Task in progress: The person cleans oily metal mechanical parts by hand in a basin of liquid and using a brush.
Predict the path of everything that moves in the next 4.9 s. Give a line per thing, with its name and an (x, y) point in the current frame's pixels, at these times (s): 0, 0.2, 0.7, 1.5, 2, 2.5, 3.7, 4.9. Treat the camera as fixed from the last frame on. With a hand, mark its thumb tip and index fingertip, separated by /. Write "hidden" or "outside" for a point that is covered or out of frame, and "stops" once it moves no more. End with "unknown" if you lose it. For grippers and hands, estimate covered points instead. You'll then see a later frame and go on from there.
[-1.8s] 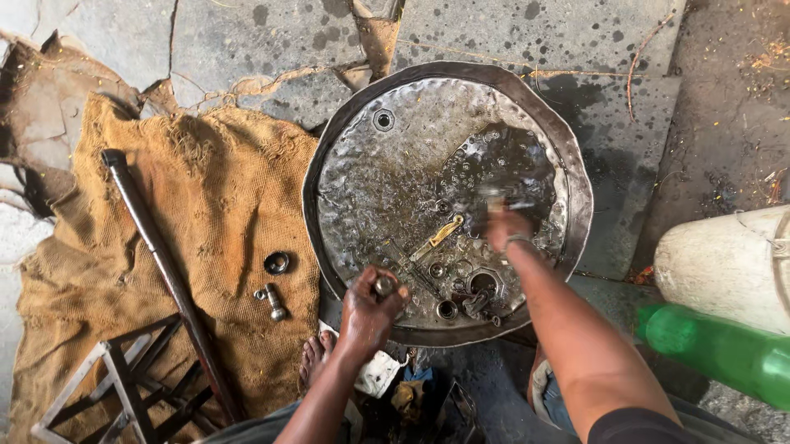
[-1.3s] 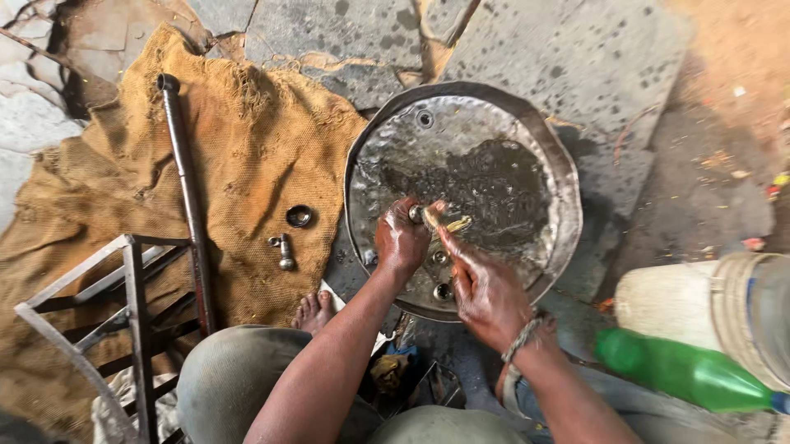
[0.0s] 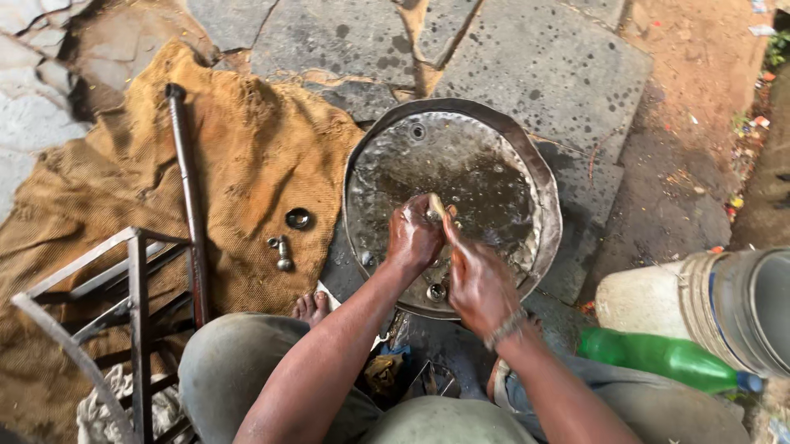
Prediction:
cream toothbrush: (451, 232) (447, 247) (444, 253) (453, 226) (442, 235) (437, 231) (508, 222) (439, 230)
threaded metal ball stud: (432, 216) (429, 222) (426, 227) (429, 218) (420, 205) (422, 209) (406, 236) (411, 212)
left hand: (441, 219)/(437, 202) (440, 216)/(432, 198) (439, 218)/(431, 204) (446, 225)/(444, 217) (440, 210)/(422, 201) (438, 204)/(420, 205) (417, 239)/(407, 225) (414, 218)/(406, 193)
right hand: (455, 263)/(450, 223) (456, 273)/(446, 230) (454, 272)/(444, 231) (464, 256)/(456, 232) (455, 266)/(448, 223) (445, 260)/(439, 224) (509, 209)/(498, 216) (447, 248)/(434, 221)

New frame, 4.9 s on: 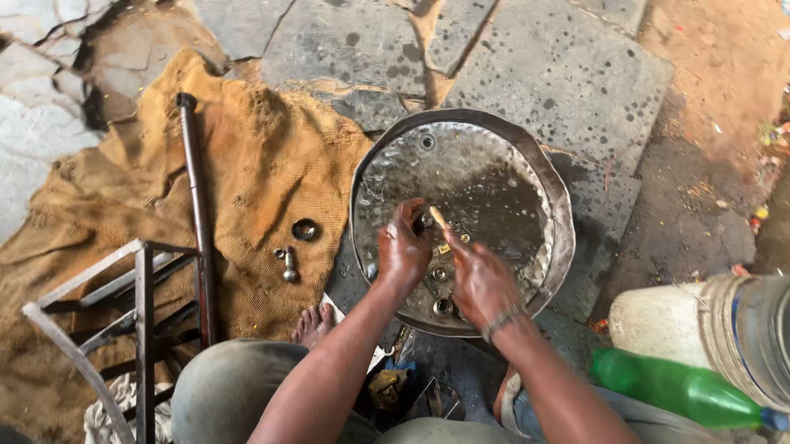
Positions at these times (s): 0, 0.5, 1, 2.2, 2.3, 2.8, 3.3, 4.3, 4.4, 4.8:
cream toothbrush: (453, 241) (447, 241) (484, 251) (492, 250) (491, 250) (494, 252) (497, 251) (490, 242) (481, 243) (477, 256)
threaded metal ball stud: (425, 221) (426, 220) (455, 244) (461, 232) (460, 232) (461, 237) (461, 243) (440, 224) (441, 226) (440, 213)
left hand: (427, 227)/(419, 200) (427, 226)/(427, 198) (455, 225)/(439, 221) (453, 229)/(443, 214) (453, 229)/(442, 213) (459, 229)/(450, 219) (459, 229)/(440, 230) (433, 217)/(423, 213) (438, 219)/(431, 214) (430, 212)/(427, 213)
right hand: (461, 259)/(448, 230) (461, 263)/(446, 229) (471, 268)/(471, 256) (482, 252)/(473, 248) (481, 251)/(471, 253) (483, 251)/(474, 246) (485, 250)/(477, 244) (489, 249)/(481, 235) (488, 252)/(483, 235) (480, 268)/(477, 256)

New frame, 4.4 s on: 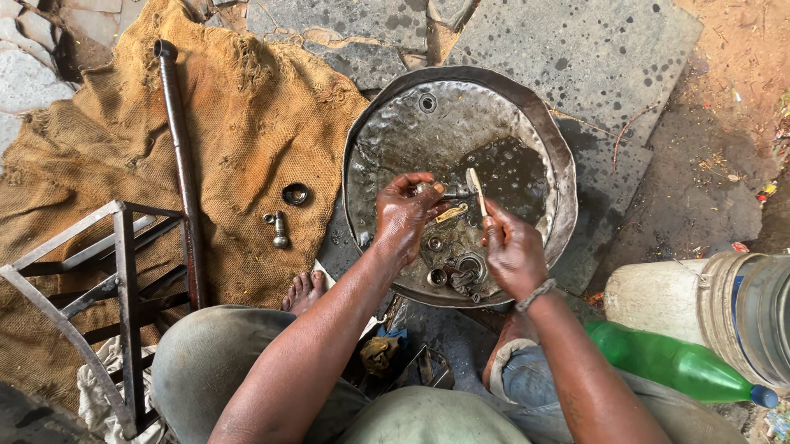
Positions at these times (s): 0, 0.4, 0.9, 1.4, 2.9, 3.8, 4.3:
cream toothbrush: (484, 212) (479, 226) (490, 209) (497, 203) (500, 206) (499, 206) (496, 217)
threaded metal ball stud: (443, 194) (444, 180) (454, 180) (468, 177) (483, 187) (471, 207) (461, 192)
left hand: (440, 186)/(432, 180) (432, 178)/(428, 180) (437, 177)/(429, 183) (443, 177)/(435, 183) (456, 185)/(461, 181) (455, 195)/(461, 201) (440, 181)/(446, 193)
right hand: (491, 222)/(487, 204) (482, 238)/(479, 226) (495, 223)/(489, 201) (495, 214)/(494, 193) (506, 211)/(500, 192) (505, 211)/(504, 196) (499, 221)/(493, 210)

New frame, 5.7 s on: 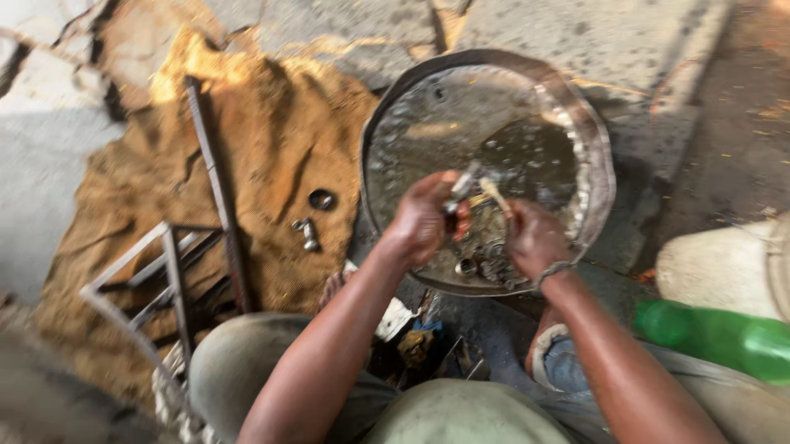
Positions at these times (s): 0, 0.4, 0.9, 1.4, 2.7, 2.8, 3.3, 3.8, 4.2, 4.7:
cream toothbrush: (504, 206) (491, 211) (503, 216) (545, 221) (466, 249) (462, 227) (446, 261) (437, 259) (445, 229) (448, 244)
threaded metal ball stud: (459, 191) (363, 213) (305, 228) (296, 235) stops
round metal socket cap: (467, 266) (467, 266) (467, 266) (467, 266) (456, 216) (452, 228) (433, 238) (406, 228) (430, 242) (428, 236)
left hand: (447, 180)/(464, 188) (375, 205)/(368, 205) (314, 230)/(301, 231) (404, 184)/(392, 173) (439, 190)/(463, 207) (441, 195)/(464, 217) (428, 190)/(450, 206) (401, 180)/(440, 203) (422, 185)/(454, 208) (412, 186)/(440, 204)
right hand: (516, 216)/(508, 208) (498, 219)/(494, 211) (512, 226)/(508, 218) (547, 232)/(550, 221) (468, 253)/(455, 210) (472, 245)/(463, 205) (467, 276)/(448, 236) (458, 295)/(437, 254) (460, 262)/(439, 219) (462, 270)/(440, 225)

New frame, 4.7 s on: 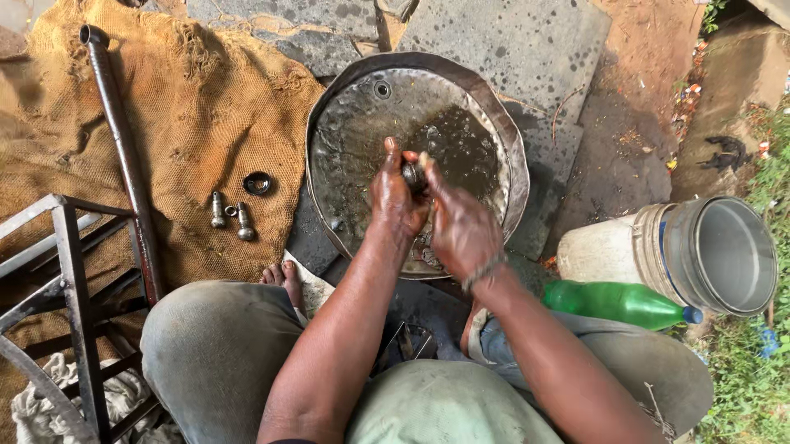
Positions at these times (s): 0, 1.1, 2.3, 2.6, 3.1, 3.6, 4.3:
cream toothbrush: (432, 183) (418, 171) (435, 200) (420, 184) (423, 199) (426, 176) (445, 225)
left hand: (386, 142)/(411, 159) (387, 134)/(410, 155) (378, 132)/(402, 149) (394, 136)/(415, 156) (381, 135)/(401, 157) (391, 134)/(407, 153) (374, 139)/(391, 155)
right hand: (441, 207)/(428, 165) (437, 212)/(419, 173) (444, 218)/(434, 183) (439, 210)/(423, 173) (442, 216)/(427, 183) (436, 201)/(422, 158) (453, 240)/(441, 200)

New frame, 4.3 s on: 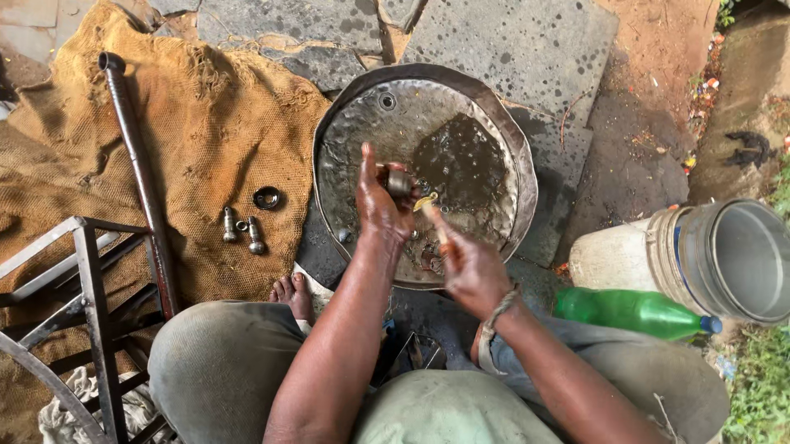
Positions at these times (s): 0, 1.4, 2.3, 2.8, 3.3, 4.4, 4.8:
cream toothbrush: (442, 234) (439, 209) (427, 220) (423, 180) (421, 226) (449, 207) (478, 196)
round metal socket cap: (399, 183) (423, 185) (405, 180) (409, 179) (410, 183) (408, 181) (384, 194)
left hand: (370, 152)/(388, 166) (411, 164)/(426, 172) (387, 162)/(407, 159) (396, 169)/(412, 169) (393, 162)/(407, 166) (395, 167)/(402, 165) (372, 178)/(386, 186)
right hand: (451, 250)/(438, 210) (445, 219)/(439, 179) (435, 230)/(426, 192) (428, 219)/(417, 184) (432, 241)/(419, 206) (441, 199)/(439, 170) (472, 200)/(474, 191)

